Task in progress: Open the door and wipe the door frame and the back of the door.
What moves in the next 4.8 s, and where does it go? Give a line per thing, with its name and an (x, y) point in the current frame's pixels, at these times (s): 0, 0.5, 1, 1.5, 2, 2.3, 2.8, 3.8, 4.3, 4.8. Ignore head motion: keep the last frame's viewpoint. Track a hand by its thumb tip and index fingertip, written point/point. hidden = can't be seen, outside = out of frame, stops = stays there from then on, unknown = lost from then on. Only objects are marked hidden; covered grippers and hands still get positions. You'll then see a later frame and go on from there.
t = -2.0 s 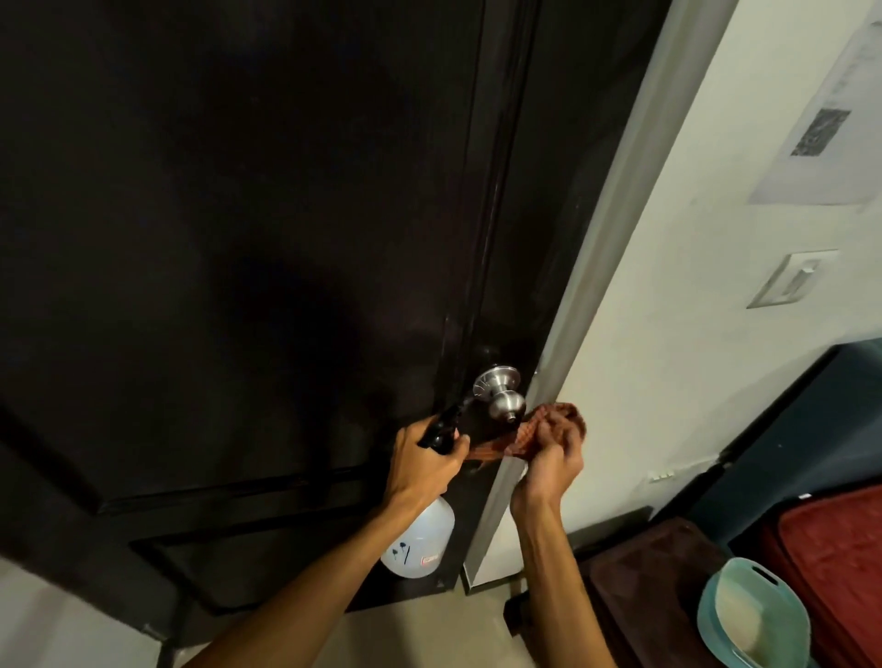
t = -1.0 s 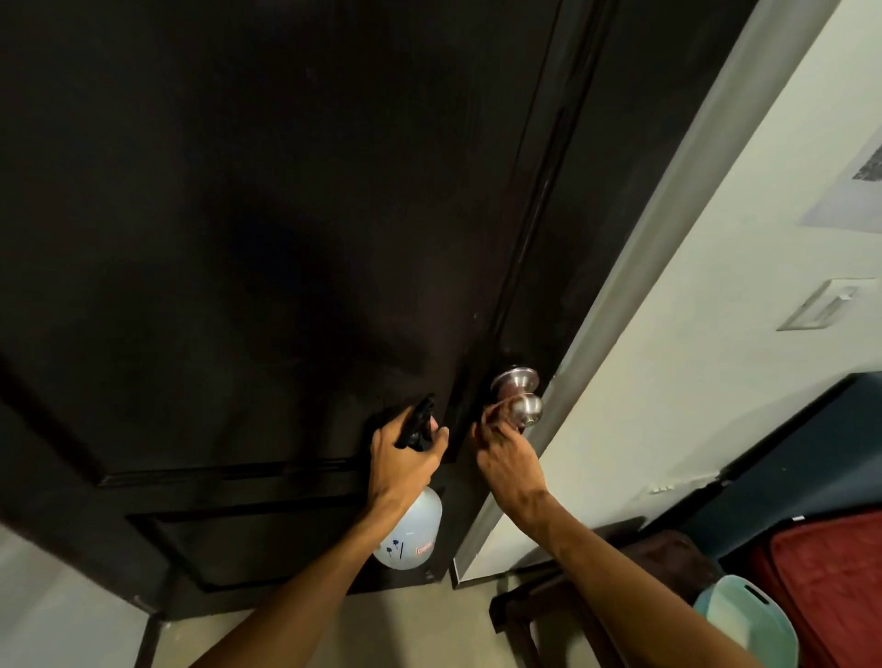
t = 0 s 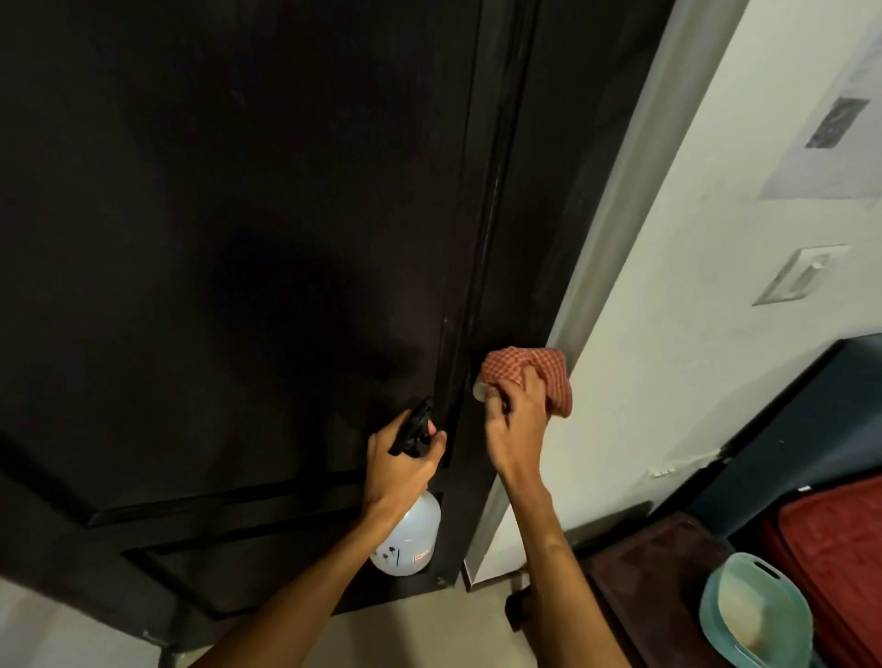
white spray bottle with black trigger: (409, 518) (409, 512) (422, 529) (407, 530) (418, 533) (406, 530) (417, 524) (386, 532) (351, 548) (205, 591)
red checkered cloth: (528, 375) (537, 378) (465, 425) (533, 371) (511, 447) (541, 377) (493, 373) (506, 426) (430, 402) (296, 408)
left hand: (440, 436)/(435, 437) (440, 427)/(434, 431) (453, 442)/(449, 425) (440, 438)/(434, 443) (452, 440)/(447, 446) (437, 435)/(433, 440) (449, 433)/(445, 433) (414, 437)/(412, 440) (361, 449)/(363, 452) (197, 486)/(192, 486)
right hand: (497, 393)/(495, 377) (523, 394)/(522, 379) (480, 435)/(474, 415) (514, 386)/(502, 380) (522, 420)/(510, 412) (533, 383)/(519, 372) (452, 424)/(464, 412) (546, 416)/(532, 393) (419, 416)/(403, 397) (262, 444)/(247, 412)

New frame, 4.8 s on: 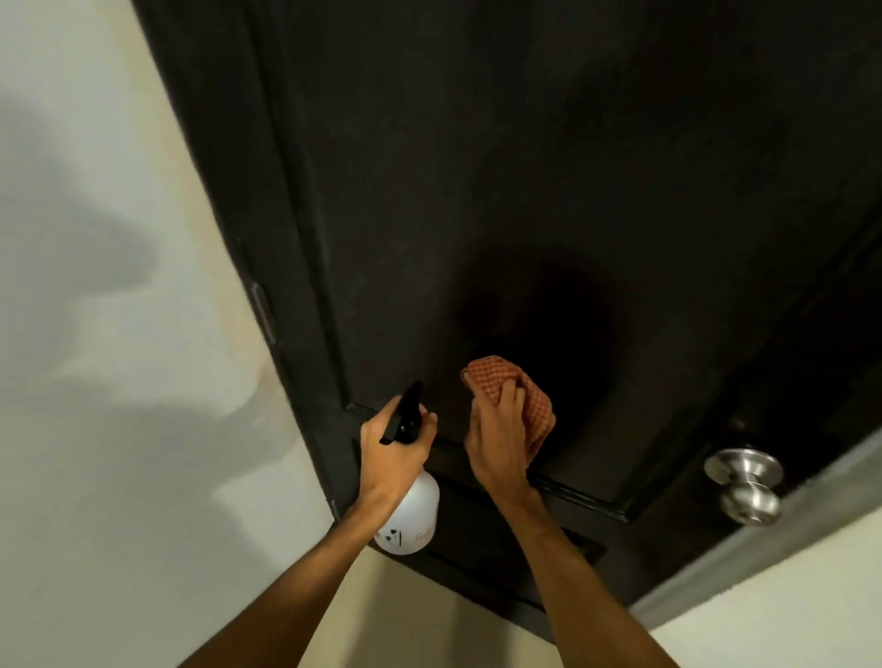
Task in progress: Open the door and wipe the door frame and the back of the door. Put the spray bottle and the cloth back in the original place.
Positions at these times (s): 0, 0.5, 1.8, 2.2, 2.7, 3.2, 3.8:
white spray bottle with black trigger: (409, 499) (187, 604) outside outside outside stops
red checkered cloth: (511, 394) (328, 506) outside outside outside stops
left hand: (430, 418)/(428, 417) (234, 503)/(234, 506) outside outside outside outside/(250, 630) (716, 570)/(674, 524)
right hand: (476, 411)/(475, 380) (337, 517)/(314, 506) outside outside outside outside/(292, 641) (754, 649)/(749, 603)

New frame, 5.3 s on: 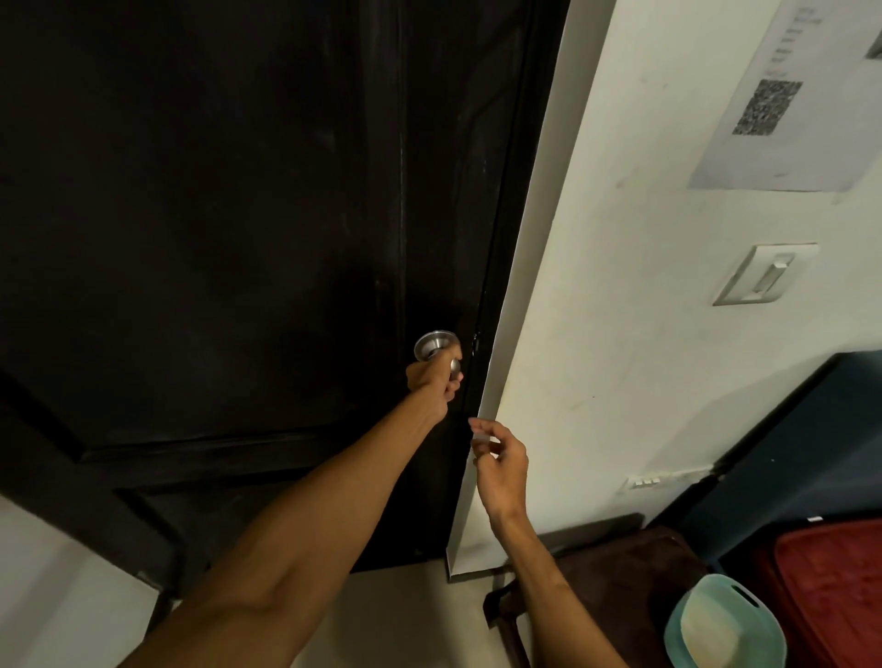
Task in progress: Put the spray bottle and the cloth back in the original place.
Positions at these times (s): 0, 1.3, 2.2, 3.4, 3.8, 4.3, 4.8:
white spray bottle with black trigger: outside outside outside outside outside outside (670, 659)
red checkered cloth: outside outside outside outside outside (500, 622) (761, 651)
dark wooden door with silver knob: (248, 262) (216, 539) stops
left hand: (462, 359)/(453, 365) (148, 573)/(128, 564) outside outside outside outside (704, 652)/(683, 629)
right hand: (481, 447)/(470, 423) (239, 536)/(219, 503) outside outside outside outside/(525, 630) outside/(817, 653)

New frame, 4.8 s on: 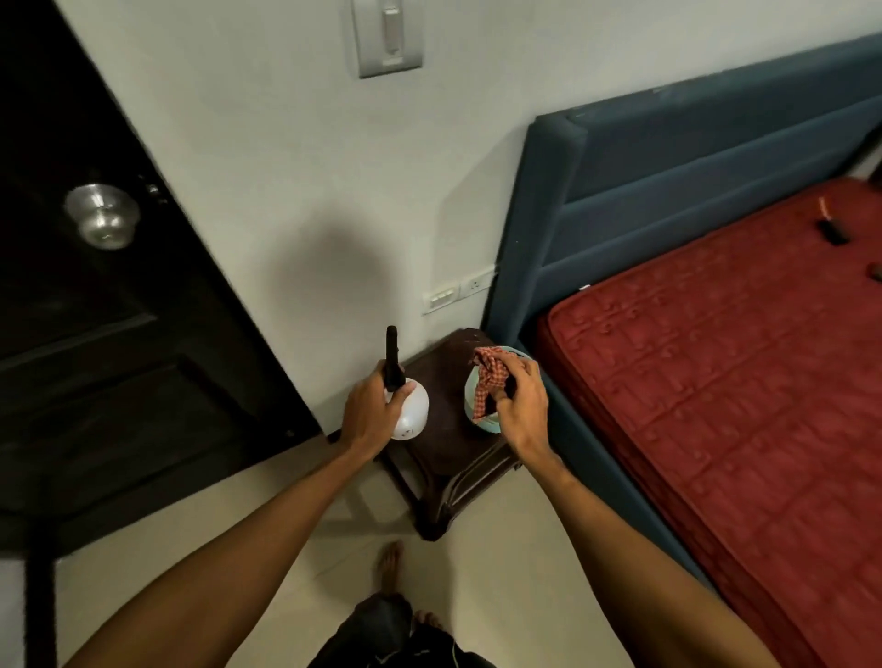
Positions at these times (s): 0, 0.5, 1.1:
white spray bottle with black trigger: (404, 401) (440, 365) (442, 372)
red checkered cloth: (488, 376) (514, 374) (499, 395)
left hand: (410, 383)/(401, 375) (449, 355)/(440, 348) (452, 371)/(442, 364)
right hand: (496, 394)/(497, 356) (516, 378)/(524, 350) (493, 407)/(493, 382)

